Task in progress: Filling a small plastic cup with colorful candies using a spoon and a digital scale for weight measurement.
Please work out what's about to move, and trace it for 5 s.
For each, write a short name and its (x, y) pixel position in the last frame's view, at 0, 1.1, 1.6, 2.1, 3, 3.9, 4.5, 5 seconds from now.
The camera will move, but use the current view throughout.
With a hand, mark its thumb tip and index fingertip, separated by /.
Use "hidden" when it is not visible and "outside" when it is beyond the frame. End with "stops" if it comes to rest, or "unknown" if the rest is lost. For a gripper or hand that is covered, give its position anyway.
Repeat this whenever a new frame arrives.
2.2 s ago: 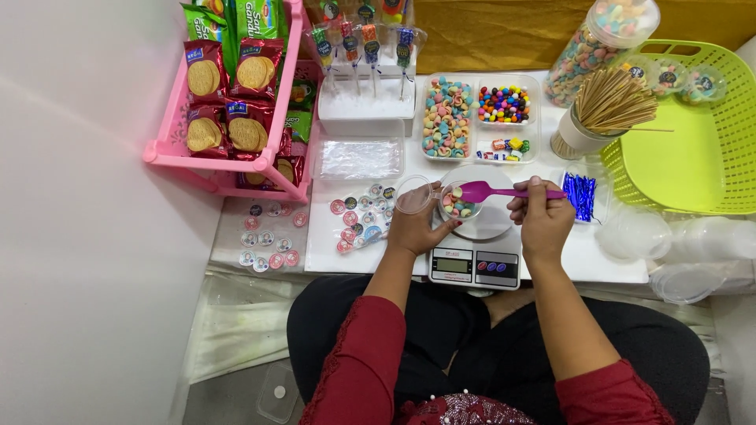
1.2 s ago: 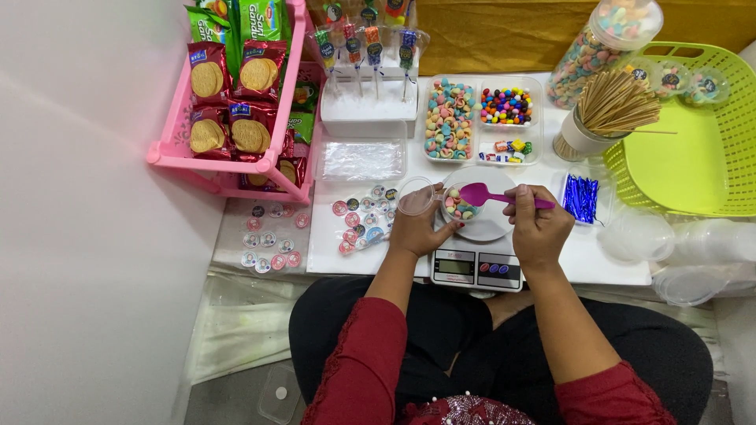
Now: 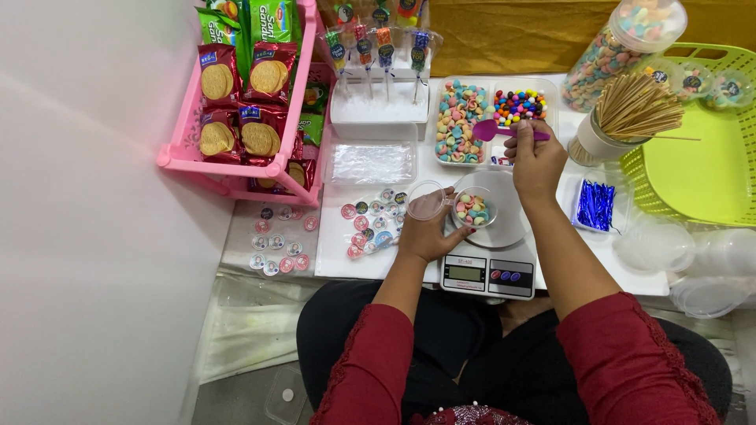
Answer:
purple plastic spoon: (504, 132) (503, 140) (508, 140) (531, 167) (521, 167) (504, 150) (493, 138) (498, 138)
right hand: (527, 123)/(513, 129) (535, 135)/(519, 139) (549, 140)/(530, 140) (580, 154)/(557, 163) (546, 156)/(527, 168) (542, 144)/(524, 147) (511, 131)/(499, 139) (530, 132)/(514, 138)

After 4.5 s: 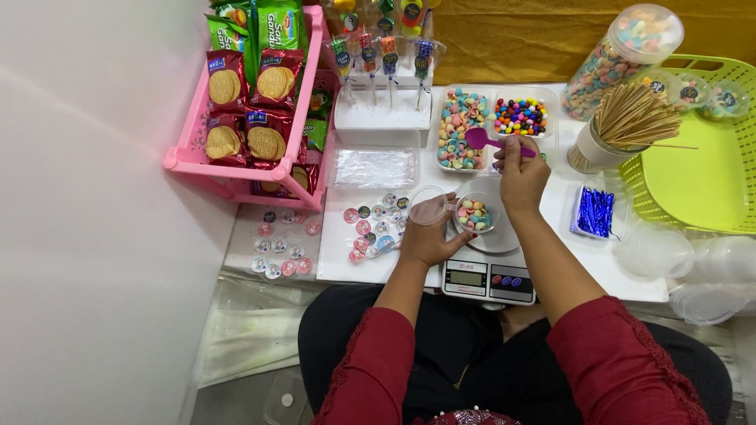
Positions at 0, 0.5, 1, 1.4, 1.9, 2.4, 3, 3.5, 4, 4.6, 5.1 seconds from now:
purple plastic spoon: (495, 143) (500, 143) (501, 136) (497, 145) (495, 144) (502, 149) (540, 191) (532, 222) (522, 166) (502, 141) (508, 152)
right hand: (513, 137)/(501, 144) (532, 137)/(516, 143) (523, 130)/(509, 138) (531, 136)/(512, 144) (526, 134)/(511, 140) (541, 148)/(524, 148) (594, 184)/(570, 190) (566, 203)/(543, 219) (546, 159)/(531, 166) (521, 133)/(507, 140) (545, 147)/(529, 149)

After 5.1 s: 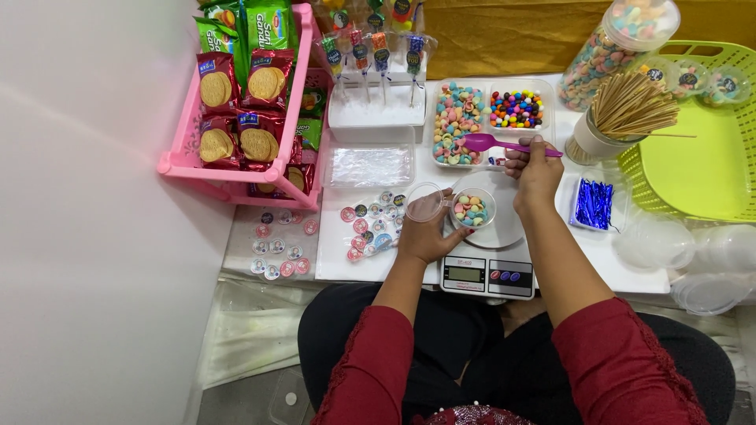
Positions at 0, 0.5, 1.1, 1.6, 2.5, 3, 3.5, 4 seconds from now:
purple plastic spoon: (503, 145) (499, 144) (490, 131) (492, 130) (499, 134) (499, 139) (515, 152) (534, 203)
right hand: (540, 138)/(524, 142) (531, 137)/(515, 141) (504, 126)/(494, 131) (507, 123)/(496, 128) (518, 128)/(505, 134) (533, 133)/(515, 136) (557, 152)/(539, 153) (576, 197)/(554, 205)

